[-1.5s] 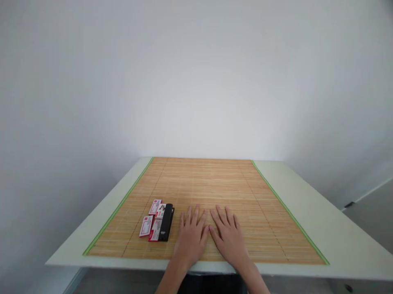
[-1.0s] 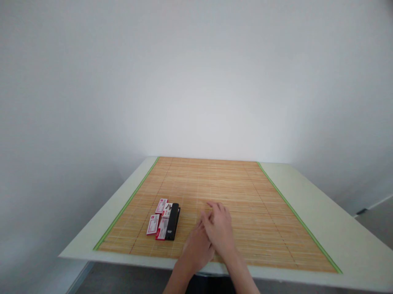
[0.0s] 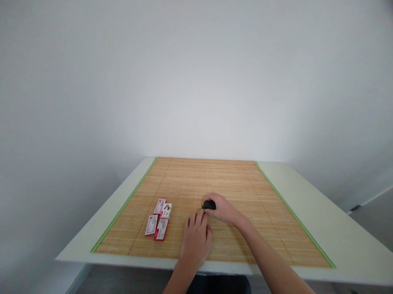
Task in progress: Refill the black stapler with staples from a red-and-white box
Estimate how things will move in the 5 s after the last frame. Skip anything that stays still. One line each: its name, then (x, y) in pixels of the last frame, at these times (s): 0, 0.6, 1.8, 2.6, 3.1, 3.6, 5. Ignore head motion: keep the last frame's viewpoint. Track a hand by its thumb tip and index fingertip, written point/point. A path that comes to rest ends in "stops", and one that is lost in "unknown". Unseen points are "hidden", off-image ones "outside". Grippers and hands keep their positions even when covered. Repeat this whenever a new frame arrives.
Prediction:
black stapler: (210, 205) (224, 208) stops
red-and-white staple box with sliding sleeve: (161, 229) (161, 229) (223, 231) hidden hidden hidden (236, 241)
left hand: (207, 227)/(211, 213) (205, 228)/(210, 212) (227, 242)/(227, 224) (211, 238)/(210, 227) stops
right hand: (210, 210)/(206, 205) (247, 206)/(247, 200) (242, 225)/(233, 233) (220, 230)/(217, 229) (219, 229)/(216, 230) (215, 232)/(213, 233) (222, 214)/(219, 212)

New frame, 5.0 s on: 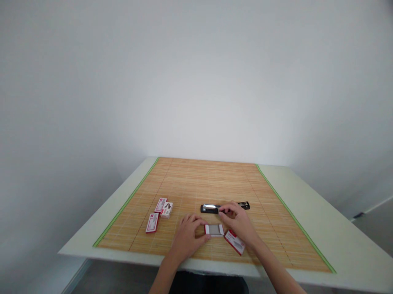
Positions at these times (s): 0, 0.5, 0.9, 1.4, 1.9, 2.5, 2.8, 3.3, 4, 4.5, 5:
red-and-white staple box with sliding sleeve: (235, 243) (235, 243) (235, 243) (235, 243) (235, 243) (235, 243) (235, 243) (235, 243) (235, 243) (235, 242) (232, 235)
strip of silver staples: (221, 211) (210, 204) (209, 204) (211, 205) (210, 205) (209, 206) (209, 207) (208, 207) (208, 209) hidden hidden
left hand: (209, 237)/(209, 226) (204, 217)/(203, 210) (206, 215)/(205, 206) (207, 215)/(204, 207) (207, 213)/(206, 204) (207, 209)/(208, 206) (207, 209)/(207, 207) (206, 210)/(207, 207) (206, 215)/(205, 209) (206, 227)/(202, 217) (210, 238)/(209, 227)
right hand: (222, 214)/(219, 212) (215, 204)/(213, 202) (214, 205)/(212, 203) (216, 205)/(214, 204) (216, 206)/(214, 205) (216, 207)/(213, 206) (216, 208)/(214, 207) (215, 209)/(213, 206) (214, 213)/(214, 211) (233, 233)/(232, 223) (235, 241)/(232, 233)

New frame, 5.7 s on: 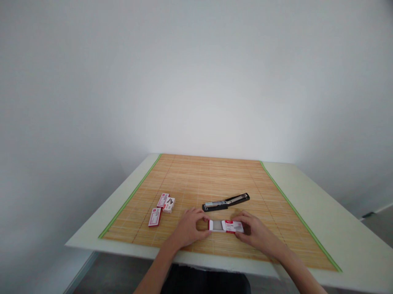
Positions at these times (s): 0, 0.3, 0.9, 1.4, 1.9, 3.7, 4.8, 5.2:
black stapler: (226, 203) (226, 203) (226, 203) (223, 205) (224, 210) (224, 220) stops
red-and-white staple box with sliding sleeve: (233, 226) (231, 228) (220, 226) (220, 226) (220, 226) (220, 226) hidden hidden
red-bordered white staple box: (155, 216) (155, 216) (155, 216) (155, 216) (155, 216) (156, 218) (216, 226) (216, 225)
left hand: (210, 233)/(211, 222) (216, 236)/(217, 223) (213, 222)/(209, 212) (209, 213)/(207, 206) (211, 217)/(212, 206) (156, 227)/(156, 209) (214, 236)/(209, 208) (162, 207)/(165, 193)
right hand: (239, 233)/(232, 226) (235, 234)/(229, 230) (237, 218)/(235, 208) (232, 198)/(231, 190) (221, 206)/(219, 199) (230, 224)/(228, 220) stops

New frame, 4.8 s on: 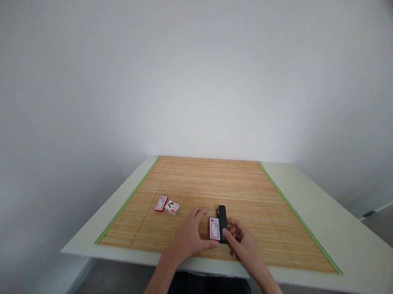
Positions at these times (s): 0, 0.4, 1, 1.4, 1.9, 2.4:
red-bordered white staple box: (161, 203) (161, 205) (212, 226) stops
small white box with black picture: (173, 207) (173, 207) (173, 207) (173, 207) (174, 207) (214, 210)
left hand: (213, 239)/(207, 210) (160, 210)/(163, 196) (218, 242)/(218, 220) (221, 244)/(221, 221) (173, 201)/(173, 204) (212, 206)/(212, 203)
right hand: (225, 229)/(225, 224) (227, 227)/(225, 224) (224, 230)/(223, 223) (224, 230)/(222, 223) (227, 229)/(226, 220) (222, 243)/(225, 223)

